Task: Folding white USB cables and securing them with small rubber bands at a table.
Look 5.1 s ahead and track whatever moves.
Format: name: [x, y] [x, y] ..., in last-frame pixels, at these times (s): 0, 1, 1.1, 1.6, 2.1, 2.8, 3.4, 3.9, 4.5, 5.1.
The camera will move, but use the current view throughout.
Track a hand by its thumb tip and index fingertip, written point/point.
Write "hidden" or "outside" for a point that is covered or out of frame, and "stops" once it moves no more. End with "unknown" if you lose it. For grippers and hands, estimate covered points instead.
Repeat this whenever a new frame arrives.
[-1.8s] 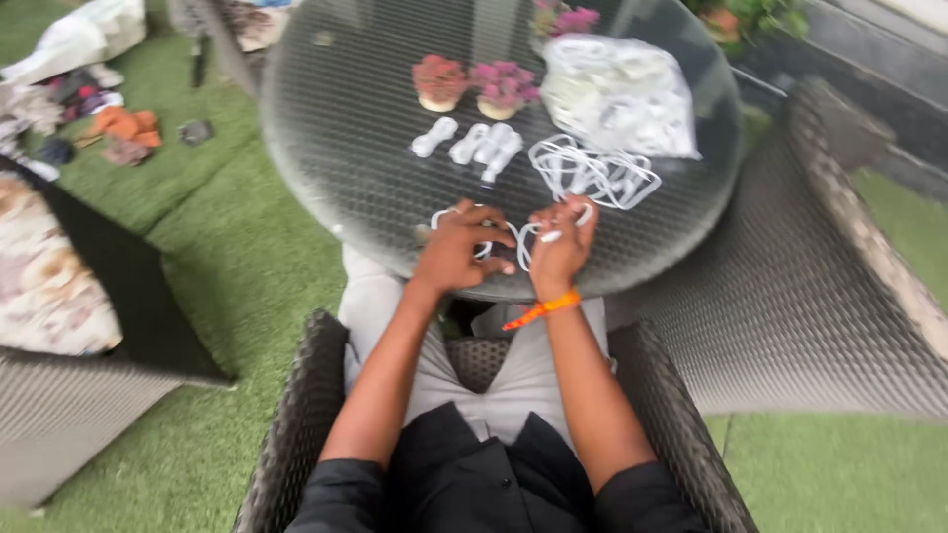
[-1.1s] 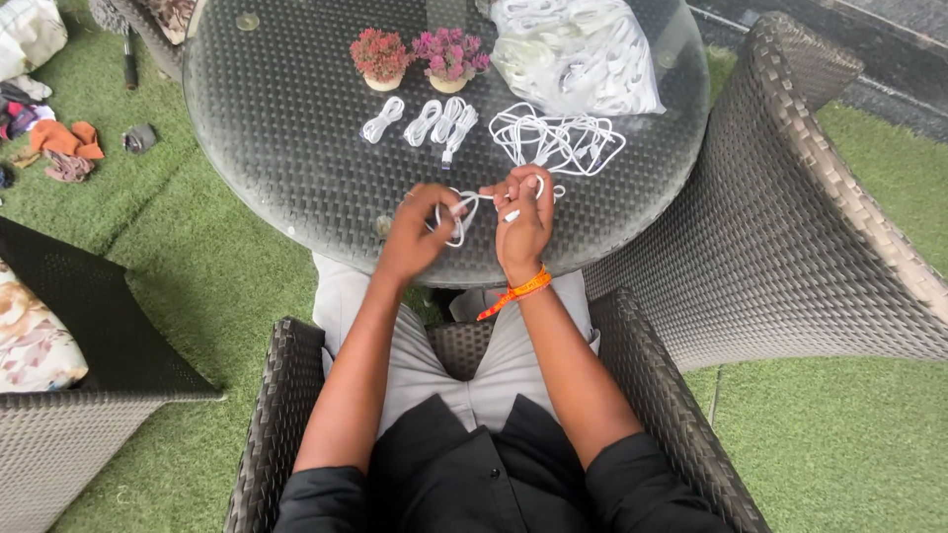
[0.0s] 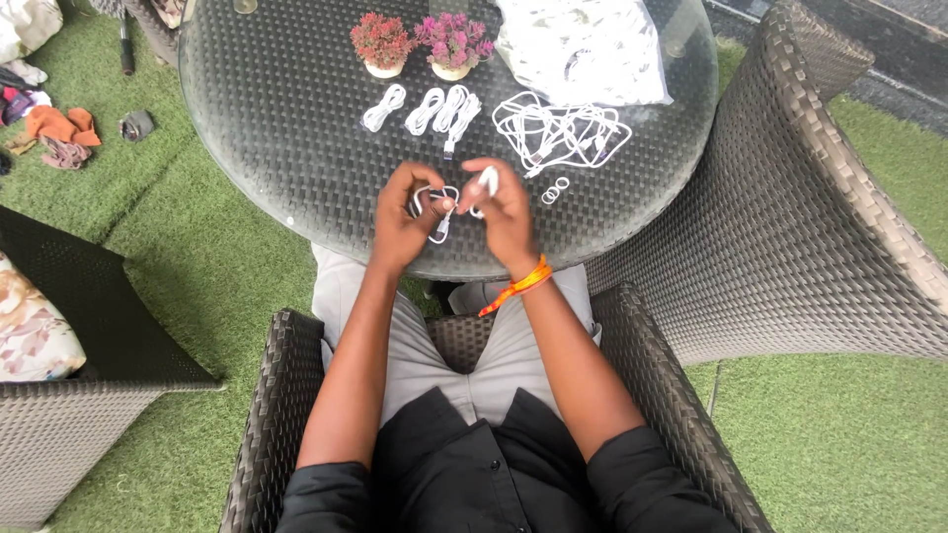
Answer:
white USB cable: [467, 197] [481, 200] [478, 200] [464, 195] [464, 204] [488, 203] [434, 201] [483, 200] [464, 208] [474, 199]
left hand: [452, 202]/[438, 186] [433, 195]/[430, 191] [429, 193]/[427, 188] [437, 199]/[432, 194] [452, 210]/[445, 200] [412, 191]/[418, 187] [345, 182]/[333, 167] [444, 216]/[441, 187] [407, 191]/[400, 184] [438, 211]/[443, 196]
right hand: [470, 186]/[467, 168] [542, 168]/[525, 153] [529, 165]/[508, 154] [481, 174]/[471, 159] [475, 186]/[464, 191] [546, 170]/[531, 177] [432, 207]/[447, 181] [501, 173]/[496, 177] [470, 187]/[480, 175] [483, 185]/[474, 194]

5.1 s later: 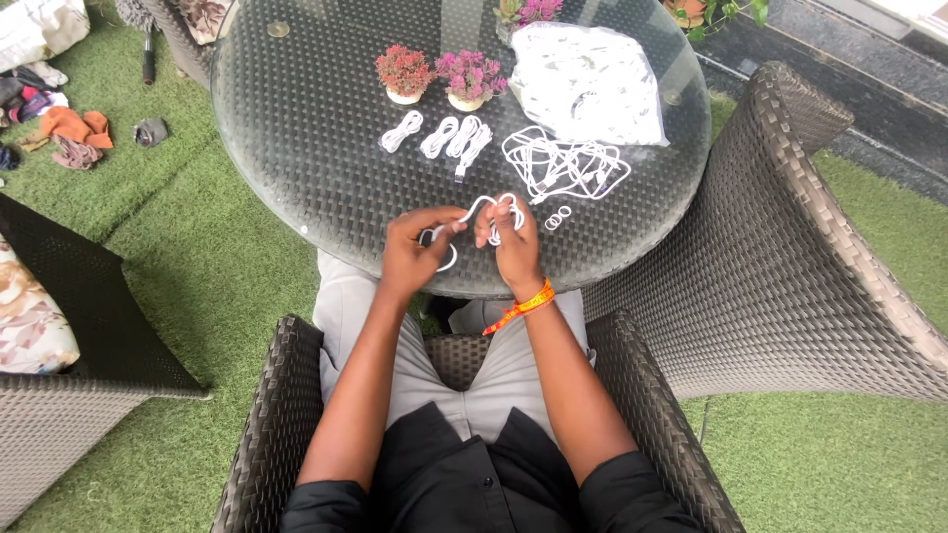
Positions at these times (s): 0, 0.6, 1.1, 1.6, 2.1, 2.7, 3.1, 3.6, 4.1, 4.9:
white USB cable: [489, 219] [511, 224] [479, 228] [472, 226] [516, 226] [465, 232] [470, 229] [488, 218] [476, 226] [486, 223]
left hand: [454, 228]/[460, 214] [464, 260]/[472, 241] [458, 229]/[453, 222] [449, 223]/[451, 209] [467, 250]/[478, 241] [434, 235]/[439, 213] [455, 242]/[452, 212] [448, 234]/[450, 223] [455, 246]/[459, 239] [484, 261]/[480, 220]
right hand: [499, 207]/[489, 215] [532, 200]/[520, 201] [474, 216]/[474, 210] [472, 216]/[463, 223] [542, 197]/[524, 195] [435, 253]/[453, 225] [457, 237]/[459, 218] [480, 213]/[475, 204] [462, 221]/[461, 216] [480, 213]/[467, 193]

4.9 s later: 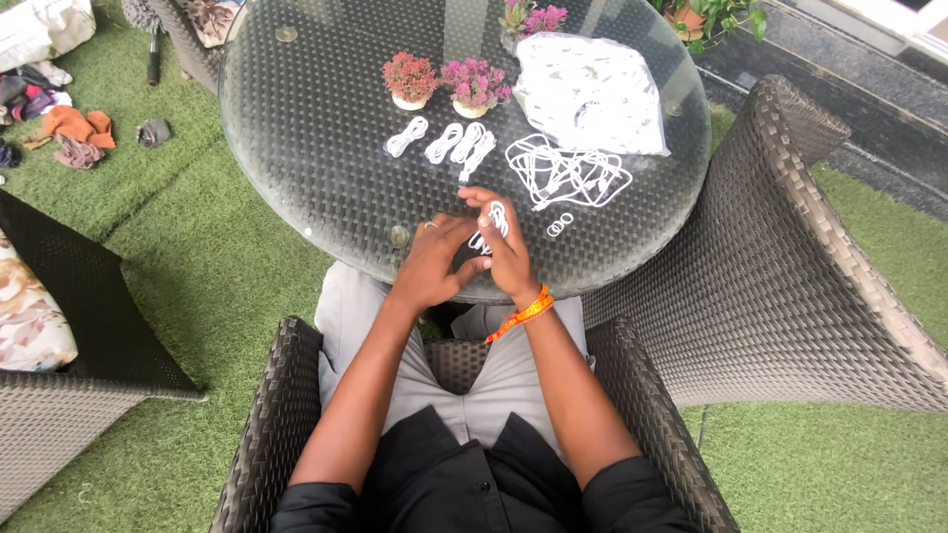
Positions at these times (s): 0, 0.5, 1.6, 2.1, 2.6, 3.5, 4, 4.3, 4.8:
white USB cable: [490, 227] [482, 225] [475, 224] [472, 219] [466, 224] [462, 226] [480, 228] [471, 229] [478, 223]
left hand: [488, 264]/[484, 223] [477, 253]/[472, 224] [465, 241]/[467, 214] [458, 239]/[461, 213] [452, 242]/[454, 230] [451, 232]/[458, 211] [463, 242]/[466, 226] [469, 240]/[458, 237] [461, 243]/[454, 236]
right hand: [485, 216]/[472, 196] [473, 223]/[461, 210] [474, 220]/[468, 198] [464, 224]/[459, 201] [461, 226]/[455, 201] [465, 214]/[466, 211] [474, 210]/[475, 213] stops

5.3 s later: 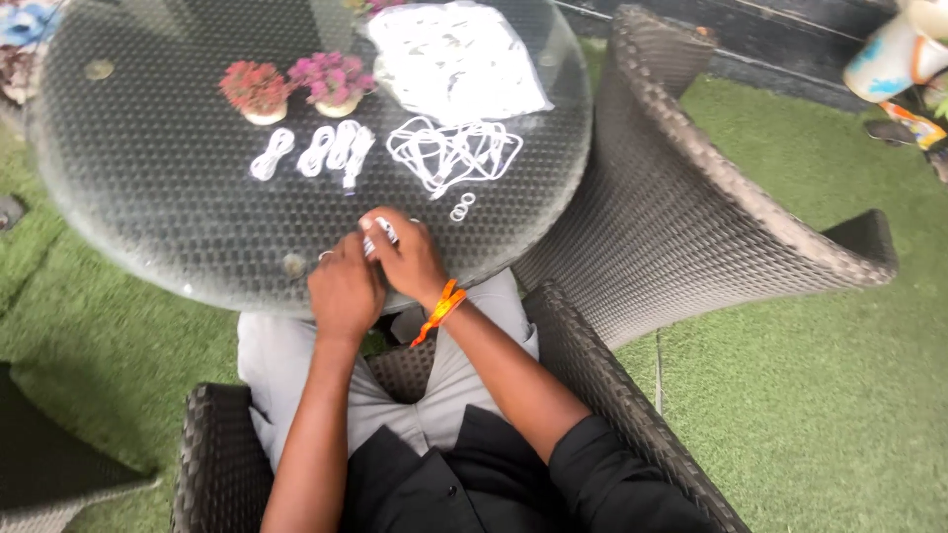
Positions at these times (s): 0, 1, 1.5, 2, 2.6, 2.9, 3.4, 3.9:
white USB cable: [379, 234] [339, 226] [337, 228] [332, 225] [320, 224] [333, 227] [338, 222] [320, 218]
small white rubber band: [415, 222] [395, 214] [363, 230] [350, 249] [352, 248] [363, 252] [364, 246] [344, 261]
left hand: [371, 256]/[361, 249] [338, 240]/[342, 233] [335, 232]/[344, 231] [334, 230]/[340, 235] [327, 230]/[337, 228] [343, 230]/[354, 240] [332, 228]/[351, 235] [313, 220]/[332, 234]
right hand: [369, 225]/[363, 222] [403, 215]/[404, 212] [371, 232]/[374, 231] [359, 250]/[360, 249] [362, 244]/[366, 248] [374, 239]/[374, 243] [382, 231]/[379, 233] [363, 253]/[368, 255]

